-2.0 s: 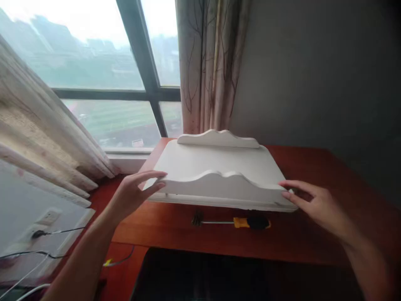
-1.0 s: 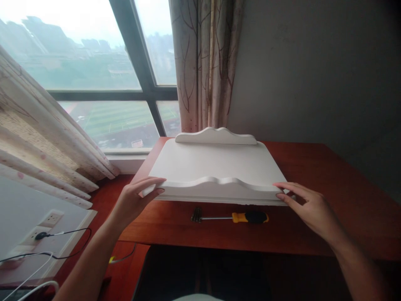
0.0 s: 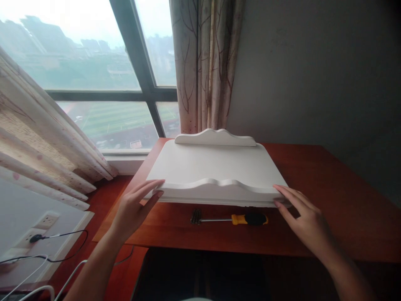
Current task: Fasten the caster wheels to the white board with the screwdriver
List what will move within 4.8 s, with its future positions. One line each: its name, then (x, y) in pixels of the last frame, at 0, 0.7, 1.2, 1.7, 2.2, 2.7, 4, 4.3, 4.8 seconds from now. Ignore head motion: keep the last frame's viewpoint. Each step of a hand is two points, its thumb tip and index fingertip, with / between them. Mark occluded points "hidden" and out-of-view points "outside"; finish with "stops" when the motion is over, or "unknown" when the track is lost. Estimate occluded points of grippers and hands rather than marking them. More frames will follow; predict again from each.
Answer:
left hand: (161, 194)/(163, 183) (172, 150)/(176, 146) (185, 143)/(183, 137) (156, 166)/(157, 159) (187, 230)/(197, 223) (196, 224)/(200, 222) (161, 226)/(167, 224) (136, 185)/(139, 179) (160, 159)/(160, 165)
right hand: (280, 202)/(273, 187) (265, 153)/(258, 147) (257, 151)/(248, 144) (302, 186)/(294, 180) (253, 231)/(239, 222) (250, 224)/(238, 217) (280, 233)/(271, 219) (299, 186)/(295, 178) (271, 170)/(267, 170)

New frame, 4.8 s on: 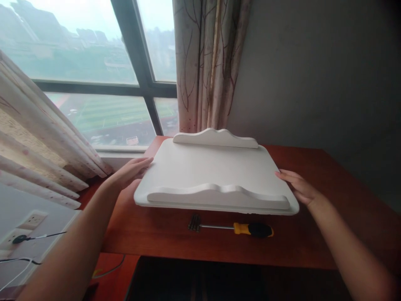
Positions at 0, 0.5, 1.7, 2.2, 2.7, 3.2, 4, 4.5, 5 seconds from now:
yellow and black screwdriver: (239, 228) (239, 228) (239, 228) (239, 228) (239, 228) (239, 228) (246, 230) (258, 231) (267, 236)
left hand: (157, 160)/(157, 166) (157, 157)/(158, 154) (157, 161)/(159, 149) (162, 161)/(164, 151) (152, 163)/(154, 152) (152, 222)/(153, 221) (198, 232)/(203, 228) (214, 226)/(219, 220) (217, 220)/(222, 220)
right hand: (274, 175)/(270, 174) (280, 167)/(276, 163) (287, 161)/(279, 151) (280, 164)/(274, 152) (286, 169)/(286, 153) (274, 232)/(266, 222) (258, 238)/(250, 227) (270, 240)/(263, 228) (285, 244)/(276, 235)

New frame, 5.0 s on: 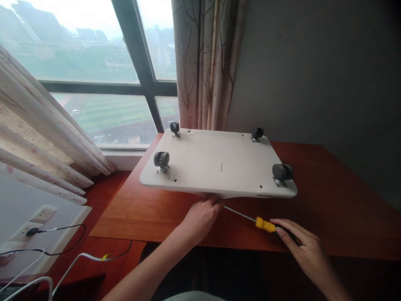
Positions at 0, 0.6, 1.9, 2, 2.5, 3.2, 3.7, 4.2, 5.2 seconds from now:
yellow and black screwdriver: (262, 224) (264, 226) (302, 156) (298, 159) (284, 163) (284, 161) (286, 166) (284, 164) (282, 166)
dark metal screw: hidden (218, 211) hidden hidden hidden (262, 186) stops
left hand: (216, 210)/(221, 210) (215, 212)/(216, 213) (269, 183)/(267, 183) (268, 184)/(267, 184) (262, 186)/(262, 187) (175, 196)/(181, 186) (175, 200)/(181, 186) stops
right hand: (279, 230)/(271, 222) (282, 231)/(276, 226) (309, 130)/(303, 120) (307, 134)/(299, 125) (282, 141)/(279, 137) (288, 138)/(291, 129) (296, 140)/(290, 132) (295, 139)/(288, 126) (293, 140)/(289, 124)

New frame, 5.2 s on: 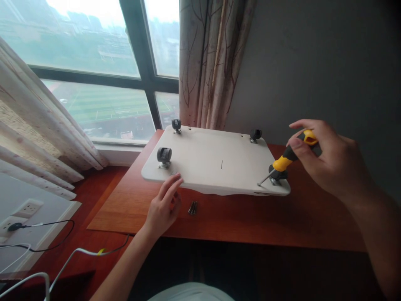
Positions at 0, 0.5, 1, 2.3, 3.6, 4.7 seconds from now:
yellow and black screwdriver: (281, 165) (281, 165) (285, 167) (283, 197) (257, 211) (255, 211)
left hand: (176, 195)/(183, 181) (176, 195)/(183, 181) (176, 195)/(184, 181) (178, 204)/(187, 193) (190, 211)/(197, 210) (206, 221)/(209, 221)
right hand: (293, 142)/(289, 127) (296, 146)/(297, 129) (299, 149)/(302, 131) (309, 192)/(309, 173) (280, 207)/(277, 190) (286, 208)/(285, 193)

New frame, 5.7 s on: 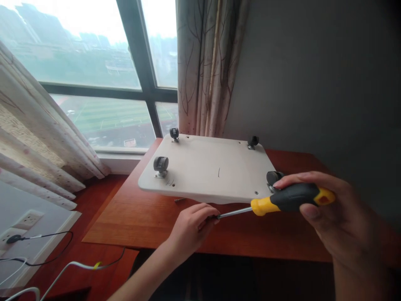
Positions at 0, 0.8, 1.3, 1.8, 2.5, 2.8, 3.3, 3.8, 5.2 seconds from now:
yellow and black screwdriver: (263, 207) (249, 114) (248, 119) stops
dark metal screw: (215, 217) hidden hidden (239, 141) stops
left hand: (216, 218)/(219, 219) (241, 139)/(240, 139) (240, 142)/(238, 138) (213, 162)/(216, 162) (175, 201)/(184, 191) (174, 199)/(182, 191) stops
right hand: (304, 204)/(303, 180) (248, 101)/(247, 93) (249, 107)/(250, 101) (249, 106)/(248, 101) (250, 104)/(254, 104) (254, 108)/(254, 100) (252, 111)/(251, 102) (252, 112)/(253, 102) (248, 107)/(255, 103)

